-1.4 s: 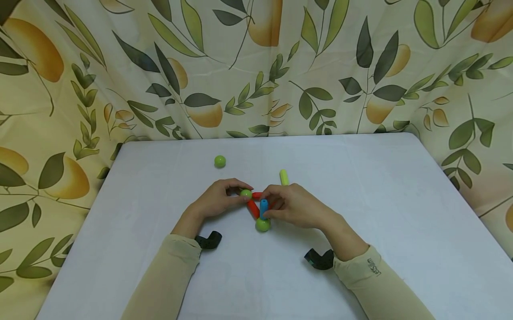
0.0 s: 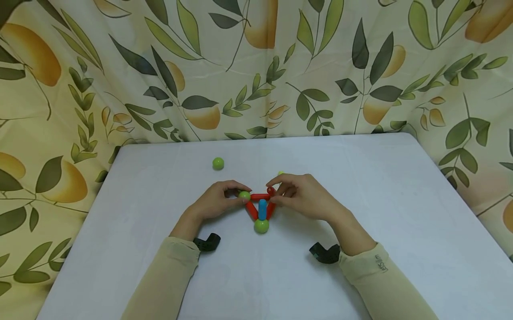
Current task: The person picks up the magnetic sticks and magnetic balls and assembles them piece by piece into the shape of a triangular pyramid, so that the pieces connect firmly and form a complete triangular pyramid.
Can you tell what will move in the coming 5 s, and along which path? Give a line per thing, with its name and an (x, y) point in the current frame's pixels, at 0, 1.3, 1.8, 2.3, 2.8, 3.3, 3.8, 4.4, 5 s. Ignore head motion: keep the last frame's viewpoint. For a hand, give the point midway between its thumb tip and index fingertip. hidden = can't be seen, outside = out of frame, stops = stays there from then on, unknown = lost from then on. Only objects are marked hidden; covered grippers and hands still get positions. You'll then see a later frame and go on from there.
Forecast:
yellow-green magnetic stick: (281, 173) (281, 173) (281, 173) (281, 173) (280, 178) (288, 175) (292, 177) (285, 171) (281, 172)
right hand: (278, 196) (285, 197) (285, 197) (286, 196) (291, 184) (294, 183) (303, 182) (294, 171) (286, 172)

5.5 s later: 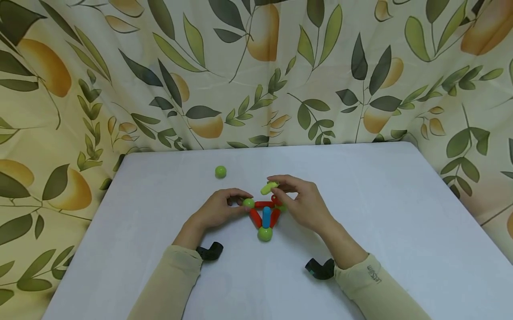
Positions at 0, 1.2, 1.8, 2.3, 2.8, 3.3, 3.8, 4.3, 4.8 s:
yellow-green magnetic stick: (269, 188) (258, 202) stops
left hand: (260, 203) (261, 205) (261, 205) (261, 205) (261, 205) (261, 204) (260, 204) (260, 203) (242, 180)
right hand: (279, 185) (271, 201) (270, 202) (272, 199) (281, 196) (279, 198) (287, 193) (290, 200) (290, 201)

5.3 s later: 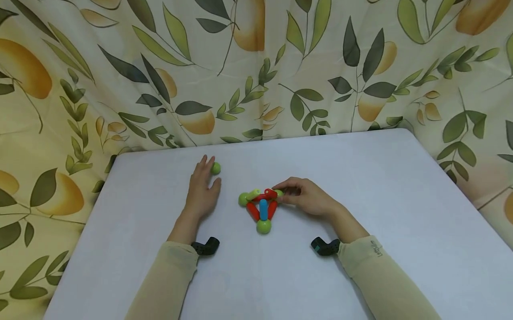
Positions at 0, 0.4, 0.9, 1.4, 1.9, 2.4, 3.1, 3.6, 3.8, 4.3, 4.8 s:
green magnetic ball: (216, 168) (214, 169) (215, 176) (217, 175) (218, 171) (230, 170) (255, 188) (260, 192) stops
left hand: (226, 168) (228, 171) (230, 175) (230, 172) (230, 169) (243, 169) (268, 187) (273, 192) stops

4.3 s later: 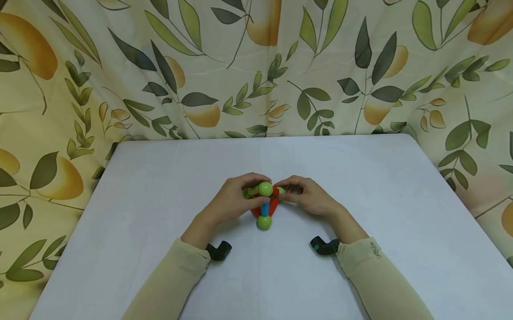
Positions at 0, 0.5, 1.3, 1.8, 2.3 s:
left hand: (279, 191) (279, 193) (266, 196) (263, 195) (262, 192)

